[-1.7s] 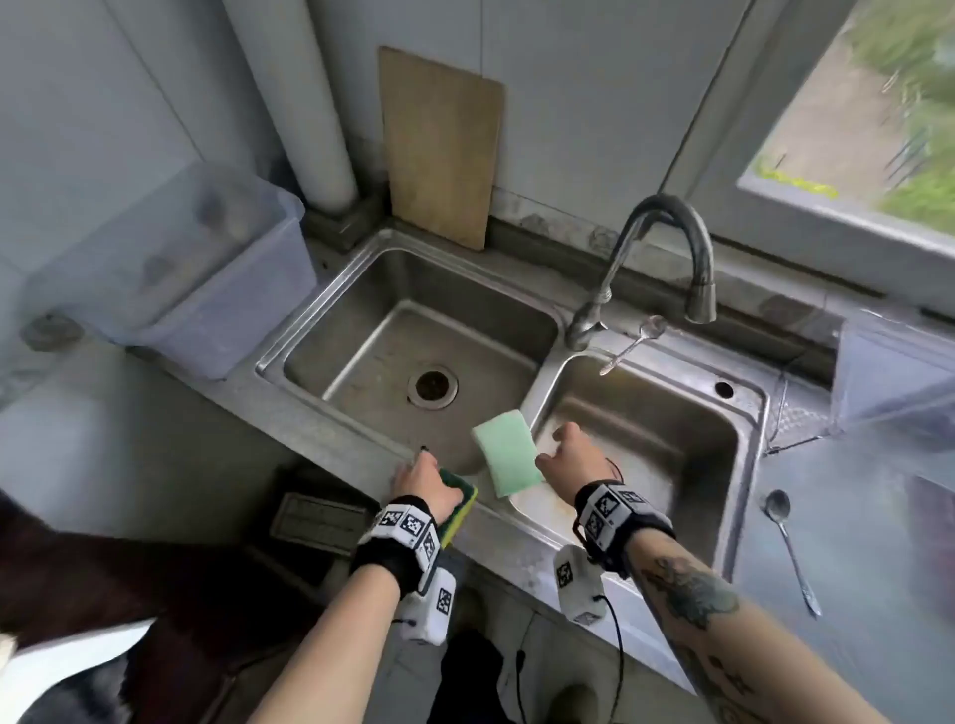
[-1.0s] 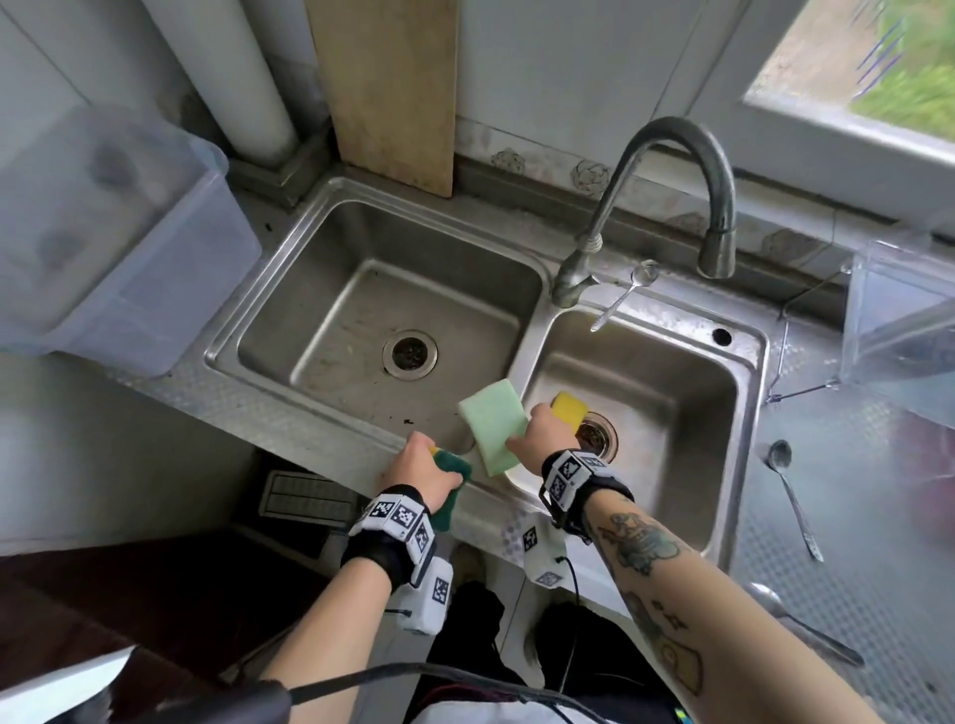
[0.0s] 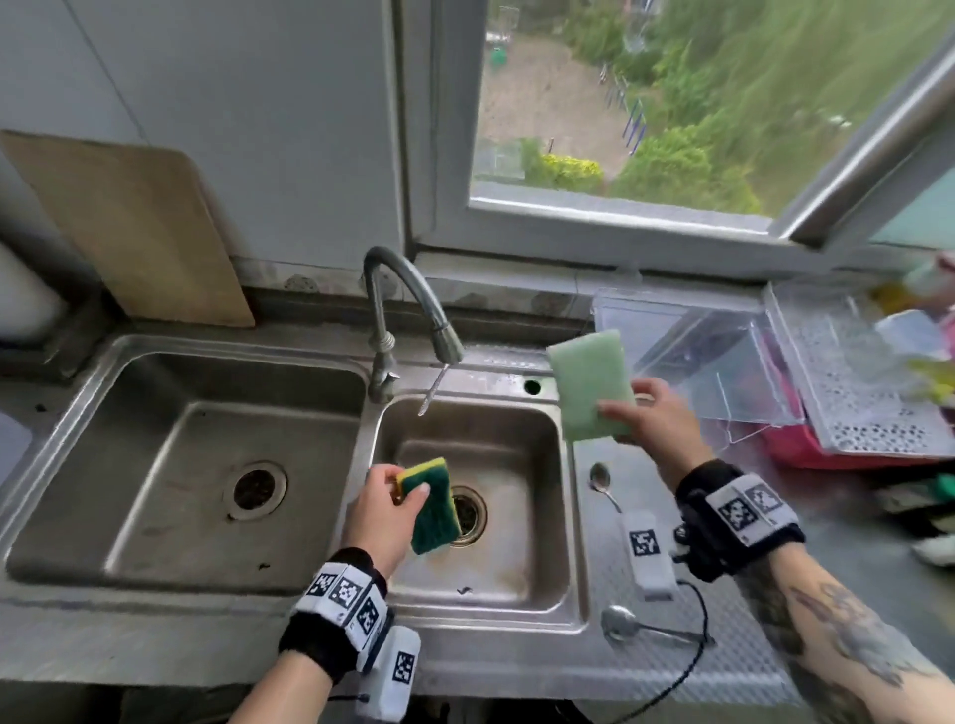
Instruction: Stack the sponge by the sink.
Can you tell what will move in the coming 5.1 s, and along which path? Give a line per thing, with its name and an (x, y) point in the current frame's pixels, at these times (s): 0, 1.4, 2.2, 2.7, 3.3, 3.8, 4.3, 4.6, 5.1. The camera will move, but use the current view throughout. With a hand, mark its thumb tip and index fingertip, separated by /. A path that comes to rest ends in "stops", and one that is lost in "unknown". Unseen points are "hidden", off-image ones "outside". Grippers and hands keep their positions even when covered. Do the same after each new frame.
yellow sponge with dark green scourer: (430, 505) (624, 320) (626, 340) stops
pale green sponge pad: (591, 385) (677, 313) (641, 296) (629, 303) (627, 304) (624, 305) (614, 307) stops
thick yellow sponge with green scourer: (436, 492) (436, 492) (436, 492) (436, 492) (436, 492) (448, 498) (508, 461) (589, 390) (653, 292)
left hand: (424, 485)/(410, 478) (617, 302)/(594, 293) (590, 290)/(585, 289) (496, 399)/(498, 394) (449, 488)/(424, 478) (438, 503)/(437, 492) (507, 457)/(510, 436) (581, 395)/(584, 368) (619, 318)/(614, 312)
right hand: (596, 408)/(615, 392) (684, 324)/(693, 326) (656, 306)/(659, 308) (645, 310)/(649, 316) (647, 312)/(653, 314) (657, 313)/(664, 317) (669, 313)/(682, 311) (616, 367)/(606, 366) (639, 286)/(674, 287)

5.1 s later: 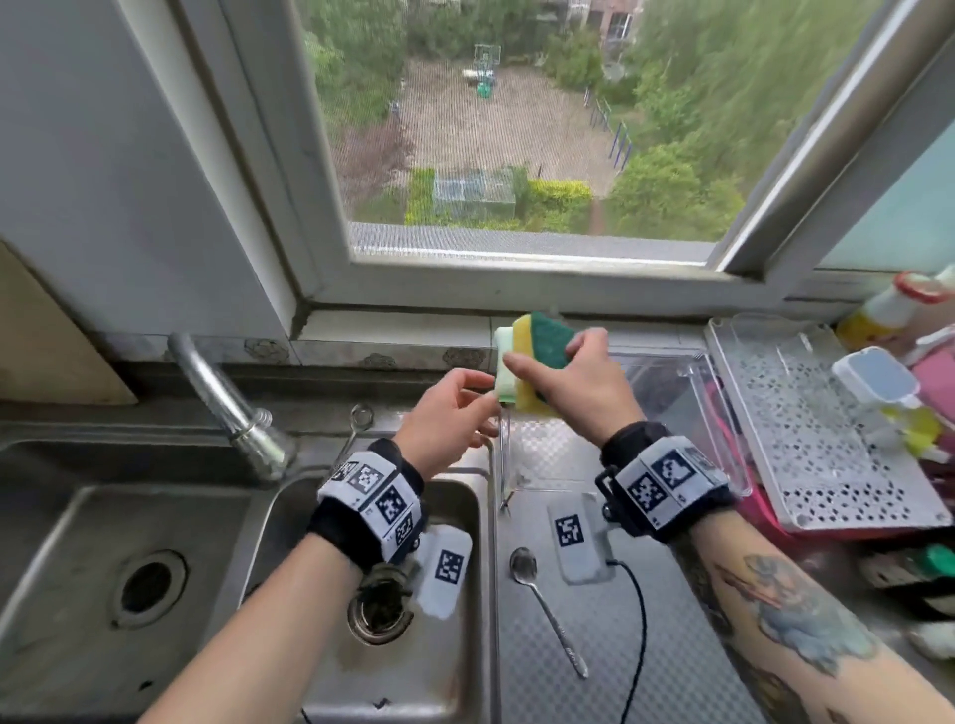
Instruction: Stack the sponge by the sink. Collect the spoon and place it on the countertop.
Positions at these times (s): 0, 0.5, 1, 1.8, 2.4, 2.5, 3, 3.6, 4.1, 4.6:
thick yellow sponge with green scourer: (542, 355) (539, 336) (530, 343) stops
small metal spoon: (352, 433) (352, 433) (352, 433) (352, 433) (350, 440) (350, 439) (359, 453) (464, 673) (516, 719) (651, 684)
metal spoon: (548, 609) (548, 609) (548, 609) (548, 609) (536, 591) (535, 593) (551, 593) outside (586, 677) (639, 631)
round-bowled metal spoon: outside outside outside outside outside outside outside outside (591, 717) (680, 659)
left hand: (495, 393)/(496, 383) (504, 385)/(501, 350) (505, 391)/(505, 359) (356, 472)/(355, 462) (332, 471)/(312, 460) (330, 468)/(314, 458) (346, 484)/(337, 481) (443, 716)/outside outside outside
right hand: (507, 357)/(562, 350) (506, 333)/(572, 324) (499, 335)/(557, 330) (548, 564)/(558, 566) (541, 605)/(549, 616) (540, 604)/(546, 617) (556, 609)/(560, 617) outside (591, 711)/(601, 708) (653, 655)/(637, 683)

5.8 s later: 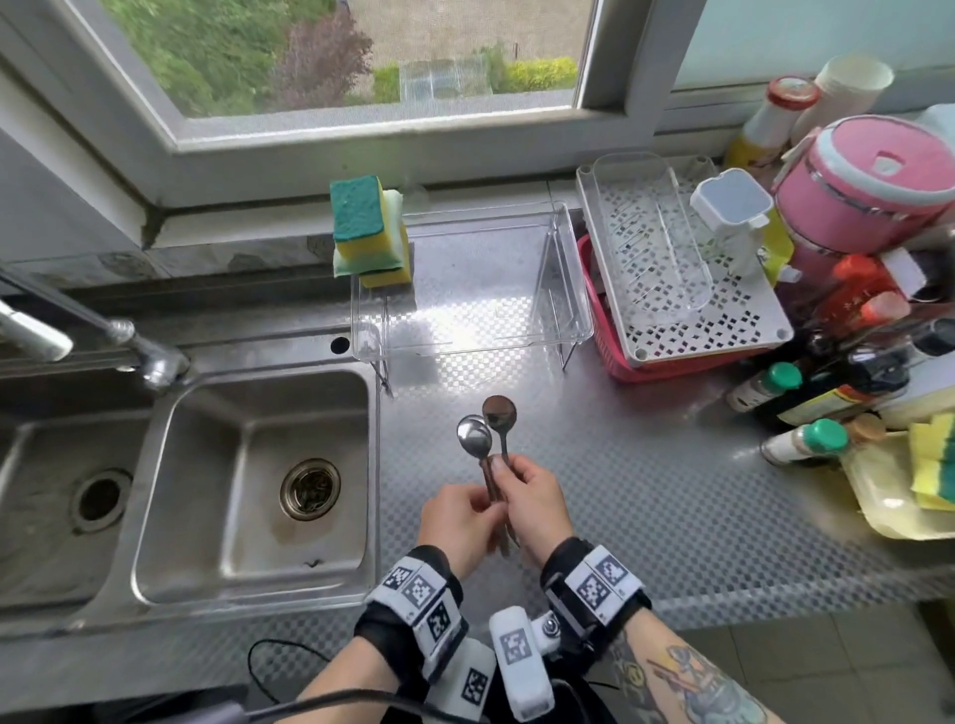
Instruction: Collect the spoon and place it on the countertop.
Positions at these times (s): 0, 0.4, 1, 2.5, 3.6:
metal spoon: (504, 451) (508, 440) (508, 449) (623, 460) (573, 413)
left hand: (509, 507)/(506, 526) (505, 493)/(510, 507) (514, 478)/(524, 481) (590, 498)/(606, 507) (407, 523)/(417, 520)
right hand: (491, 463)/(483, 482) (507, 448)/(488, 440) (504, 447)/(490, 450) (617, 462)/(621, 475) (566, 429)/(581, 434)

